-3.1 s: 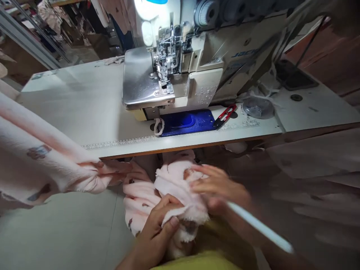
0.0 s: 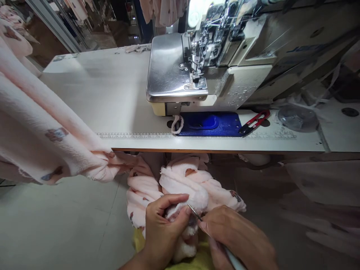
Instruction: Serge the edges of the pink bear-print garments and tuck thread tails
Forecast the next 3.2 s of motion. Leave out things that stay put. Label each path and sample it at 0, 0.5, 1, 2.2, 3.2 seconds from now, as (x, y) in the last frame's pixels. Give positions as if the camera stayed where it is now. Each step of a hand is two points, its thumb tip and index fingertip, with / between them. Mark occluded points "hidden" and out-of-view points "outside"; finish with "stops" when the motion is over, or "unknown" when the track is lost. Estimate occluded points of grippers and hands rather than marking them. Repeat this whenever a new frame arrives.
white-handled awl: (229, 254) (228, 254) (237, 239) (258, 203) outside
pink bear-print garment: (155, 187) (155, 188) (154, 191) (160, 193) (158, 193)
left hand: (187, 206)/(188, 199) (191, 209)/(187, 201) (198, 210)/(195, 188) (216, 231)/(207, 245) (160, 210)/(158, 214)

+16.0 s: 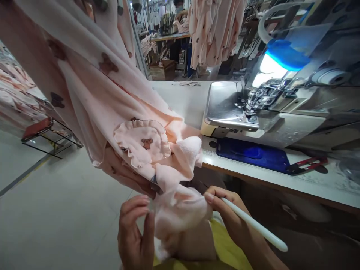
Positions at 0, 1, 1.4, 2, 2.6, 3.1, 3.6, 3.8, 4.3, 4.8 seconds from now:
white-handled awl: (247, 219) (245, 226) (243, 239) (238, 249) (241, 254) (242, 249) (235, 236) (260, 225) (315, 227) (250, 210)
pink bear-print top with ruffled pocket: (143, 143) (148, 141) (147, 141) (147, 142) (147, 143) (147, 143) (147, 142) (154, 142) (159, 140) (149, 150)
left hand: (155, 211)/(154, 208) (188, 205)/(189, 213) (189, 214)/(190, 214) (194, 215)/(195, 210) (195, 215)/(195, 208) (193, 211)/(194, 206) (186, 188)/(190, 184) (197, 175)/(211, 166) (218, 177)/(214, 182) (194, 183)/(193, 183)
right hand: (202, 193)/(208, 211) (207, 197)/(212, 215) (207, 205)/(204, 216) (220, 230)/(212, 234) (216, 224)/(207, 230) (217, 221)/(207, 222) (203, 209)/(204, 201) (215, 182)/(210, 184) (255, 192)/(244, 198) (222, 188)/(214, 202)

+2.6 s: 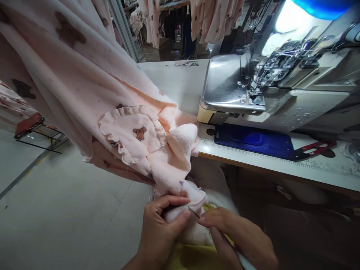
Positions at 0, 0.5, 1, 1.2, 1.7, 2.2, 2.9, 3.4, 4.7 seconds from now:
white-handled awl: (236, 254) (237, 248) (230, 237) (260, 228) (326, 226) (247, 204) (236, 210) (228, 215) (199, 186)
pink bear-print top with ruffled pocket: (135, 135) (135, 136) (132, 135) (134, 136) (140, 132) (135, 144) stops
left hand: (189, 209)/(189, 201) (187, 206)/(188, 199) (178, 184)/(182, 179) (188, 173)/(204, 161) (213, 172)/(208, 177) (187, 177)/(186, 176) (191, 181)/(188, 177) (189, 182)/(191, 178) (191, 181)/(188, 178)
right hand: (211, 220)/(200, 228) (211, 217)/(200, 219) (195, 207)/(197, 198) (209, 179)/(203, 181) (256, 189)/(242, 193) (218, 181)/(209, 196) unknown

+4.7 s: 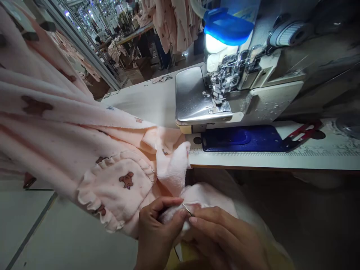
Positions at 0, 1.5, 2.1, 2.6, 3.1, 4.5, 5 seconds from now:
white-handled awl: (190, 213) (294, 203) hidden outside outside hidden (242, 262)
left hand: (184, 207)/(182, 203) (212, 232)/(203, 230) (213, 232)/(203, 232) (214, 230)/(204, 231) (201, 203)/(193, 211) (194, 210)/(193, 205) (193, 209)/(191, 204)
right hand: (198, 224)/(188, 221) (255, 175)/(252, 204) outside/(335, 191) unknown

